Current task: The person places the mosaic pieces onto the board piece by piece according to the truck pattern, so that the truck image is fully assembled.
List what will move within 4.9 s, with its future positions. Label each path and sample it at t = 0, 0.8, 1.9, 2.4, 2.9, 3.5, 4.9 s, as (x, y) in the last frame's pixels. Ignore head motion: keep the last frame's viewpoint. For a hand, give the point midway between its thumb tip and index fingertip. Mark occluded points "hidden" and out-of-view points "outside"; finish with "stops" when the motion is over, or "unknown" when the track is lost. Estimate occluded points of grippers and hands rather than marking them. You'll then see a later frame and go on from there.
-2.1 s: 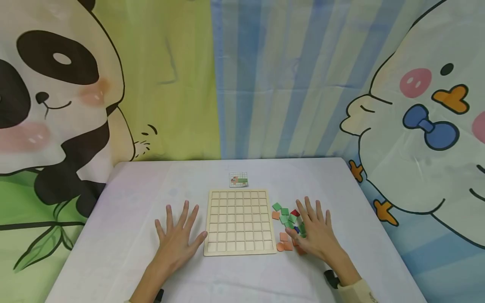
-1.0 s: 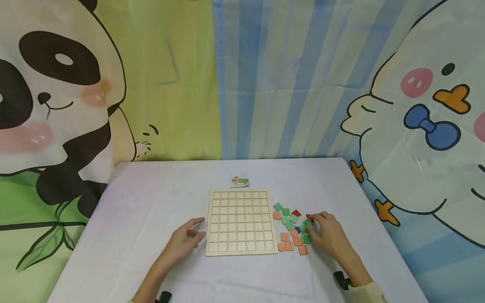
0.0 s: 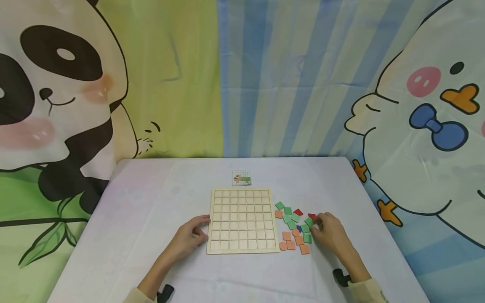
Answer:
green square mosaic tile: (309, 222) (310, 222) (298, 218) (290, 217) (283, 216) (273, 216) (268, 216)
right hand: (311, 227) (311, 227) (300, 221) (291, 221) (284, 220) (273, 219) (267, 219)

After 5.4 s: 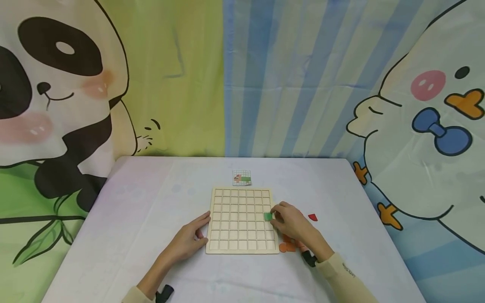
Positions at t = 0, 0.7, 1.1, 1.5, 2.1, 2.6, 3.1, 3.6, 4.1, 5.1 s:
green square mosaic tile: hidden (303, 230) (303, 230) (303, 230) (303, 229) (302, 225) (298, 223) (289, 222) (282, 223) (271, 225)
right hand: (269, 220) (298, 220) (305, 227) (303, 233) (303, 232) (303, 229) (299, 226) (290, 226) (282, 227) (272, 228)

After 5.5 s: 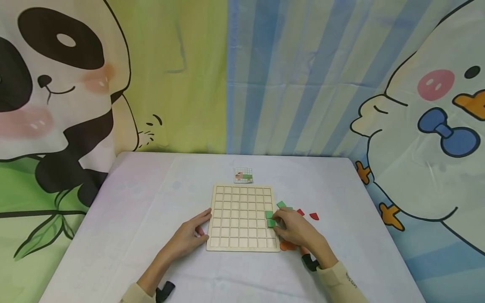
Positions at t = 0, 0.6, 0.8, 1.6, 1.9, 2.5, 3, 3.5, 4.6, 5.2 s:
right hand: (272, 226) (270, 227) (270, 227) (277, 224) (288, 221) (303, 230) (307, 239) (307, 244) (310, 246) (308, 241)

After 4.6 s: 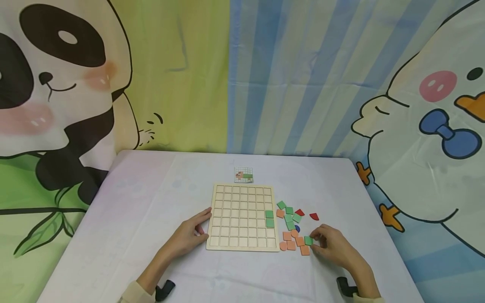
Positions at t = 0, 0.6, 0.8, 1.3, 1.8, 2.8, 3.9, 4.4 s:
green square mosaic tile: (308, 241) (307, 236) (304, 233) (292, 226) (284, 221) (270, 216) (261, 215) (261, 214)
right hand: (309, 246) (308, 241) (305, 238) (292, 231) (284, 226) (269, 220) (261, 217) (261, 218)

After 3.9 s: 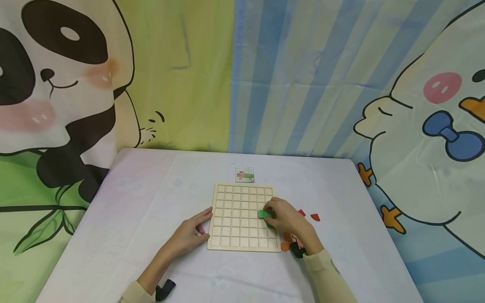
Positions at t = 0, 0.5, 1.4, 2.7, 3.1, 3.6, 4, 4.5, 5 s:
green square mosaic tile: hidden hidden hidden (290, 210) (290, 210) (289, 209) (285, 211) (272, 217) (265, 220)
right hand: (262, 217) (262, 218) (282, 214) (291, 213) (291, 213) (290, 212) (284, 215) (273, 220) (264, 224)

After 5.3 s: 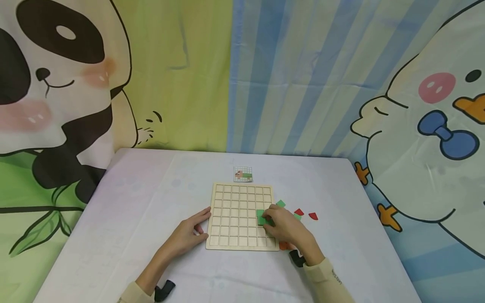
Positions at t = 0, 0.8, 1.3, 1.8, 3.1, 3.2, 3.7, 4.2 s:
right hand: (261, 224) (260, 225) (261, 225) (265, 222) (301, 223) stops

